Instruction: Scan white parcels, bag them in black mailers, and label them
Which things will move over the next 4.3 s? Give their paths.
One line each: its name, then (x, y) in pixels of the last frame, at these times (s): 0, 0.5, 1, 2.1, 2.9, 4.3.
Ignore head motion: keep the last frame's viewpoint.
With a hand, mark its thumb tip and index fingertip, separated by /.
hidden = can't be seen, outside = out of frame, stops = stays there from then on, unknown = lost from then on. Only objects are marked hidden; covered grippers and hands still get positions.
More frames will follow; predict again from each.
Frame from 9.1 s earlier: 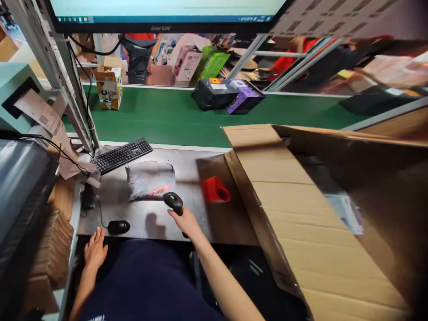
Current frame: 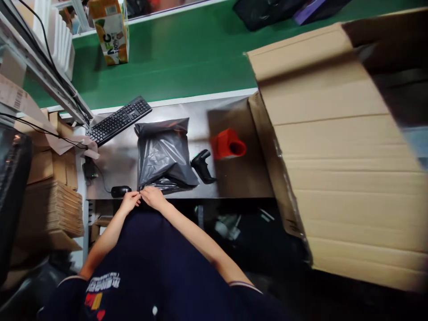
black plastic mailer bag: (165, 157) (161, 159) (160, 159) (164, 151) (161, 152) (158, 150)
left hand: (143, 195)/(141, 197) (137, 194)/(135, 197) (126, 189)/(126, 178) (138, 166)/(138, 170) (133, 158)/(134, 164) outside

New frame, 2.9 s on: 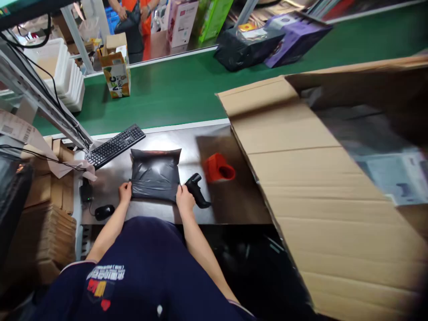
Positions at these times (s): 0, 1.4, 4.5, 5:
left hand: (128, 181)/(130, 187) outside outside outside

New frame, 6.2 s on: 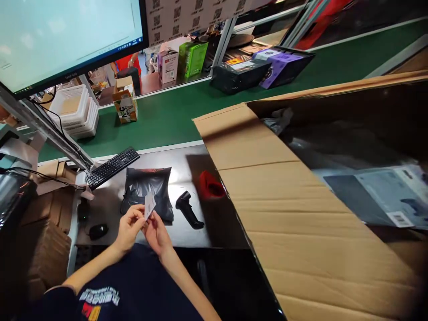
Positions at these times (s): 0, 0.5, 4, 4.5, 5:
white shipping label: (150, 204) (147, 185) hidden hidden hidden
small white plastic parcel: hidden hidden (414, 296) outside outside
left hand: (146, 218)/(143, 223) (128, 209)/(129, 206) unknown
right hand: (153, 209)/(145, 211) (152, 180)/(153, 183) (376, 251)/(393, 241) outside unknown

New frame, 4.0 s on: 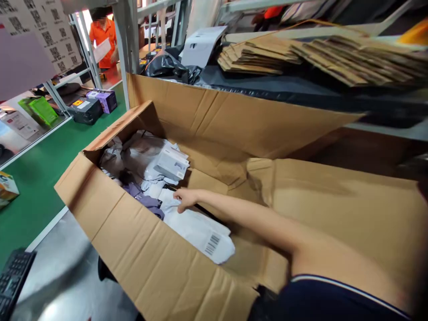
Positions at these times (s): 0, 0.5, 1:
small white plastic parcel: (197, 229) (183, 190) (153, 165)
right hand: (179, 213)/(178, 202) (197, 178)/(199, 179) (162, 146)/(163, 148)

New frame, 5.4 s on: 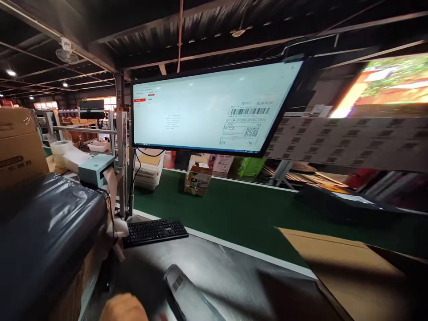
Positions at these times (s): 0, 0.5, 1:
black handheld barcode scanner: hidden outside (203, 297)

